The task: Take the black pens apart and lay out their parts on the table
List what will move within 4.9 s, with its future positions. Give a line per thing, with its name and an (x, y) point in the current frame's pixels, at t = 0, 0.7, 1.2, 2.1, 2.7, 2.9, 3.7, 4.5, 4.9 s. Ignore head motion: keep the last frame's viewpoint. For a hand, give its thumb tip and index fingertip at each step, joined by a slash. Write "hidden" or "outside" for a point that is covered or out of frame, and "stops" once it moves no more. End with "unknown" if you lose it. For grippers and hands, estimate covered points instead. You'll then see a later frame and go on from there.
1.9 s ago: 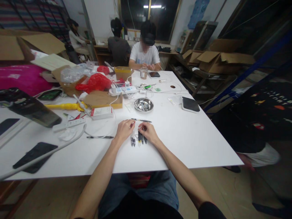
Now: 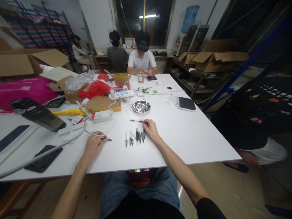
black pen with clear barrel: (102, 139) (140, 122) (138, 121) (137, 125) (137, 125) (136, 125) (139, 124) (135, 123) (129, 122)
left hand: (107, 138)/(107, 138) (140, 125)/(140, 124) (134, 121)/(134, 125) (132, 125)/(133, 128) (132, 124)/(133, 128) (132, 124)/(133, 128) (136, 126)/(139, 125) (132, 124)/(133, 125) (126, 123)/(128, 124)
right hand: (144, 124)/(142, 124) (144, 121)/(143, 123) (144, 120)/(142, 123) (139, 126)/(138, 124) (139, 125)/(138, 126) (140, 125)/(139, 126) (138, 125)/(138, 125) (142, 123)/(142, 123) (135, 132)/(135, 133)

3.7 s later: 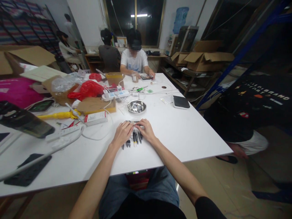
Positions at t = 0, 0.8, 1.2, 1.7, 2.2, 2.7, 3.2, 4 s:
black pen with clear barrel: (135, 125) (132, 124) (125, 124) (127, 124) (127, 127) (129, 125) (125, 127) (122, 136)
thin black pen refill: hidden hidden hidden hidden (134, 124) (142, 119) (136, 128) (135, 134)
left hand: (132, 127)/(135, 125) (128, 125)/(129, 126) (122, 124)/(124, 126) (123, 125)/(125, 127) (129, 126)/(130, 128) (130, 126)/(132, 126) (126, 127)/(128, 125) (124, 129)/(125, 130)
right hand: (135, 126)/(134, 126) (138, 123)/(138, 124) (132, 134)/(132, 134) (131, 135)/(131, 135) (143, 128)/(143, 129) (146, 116)/(145, 118) (136, 122)/(137, 126) (134, 130)/(134, 130)

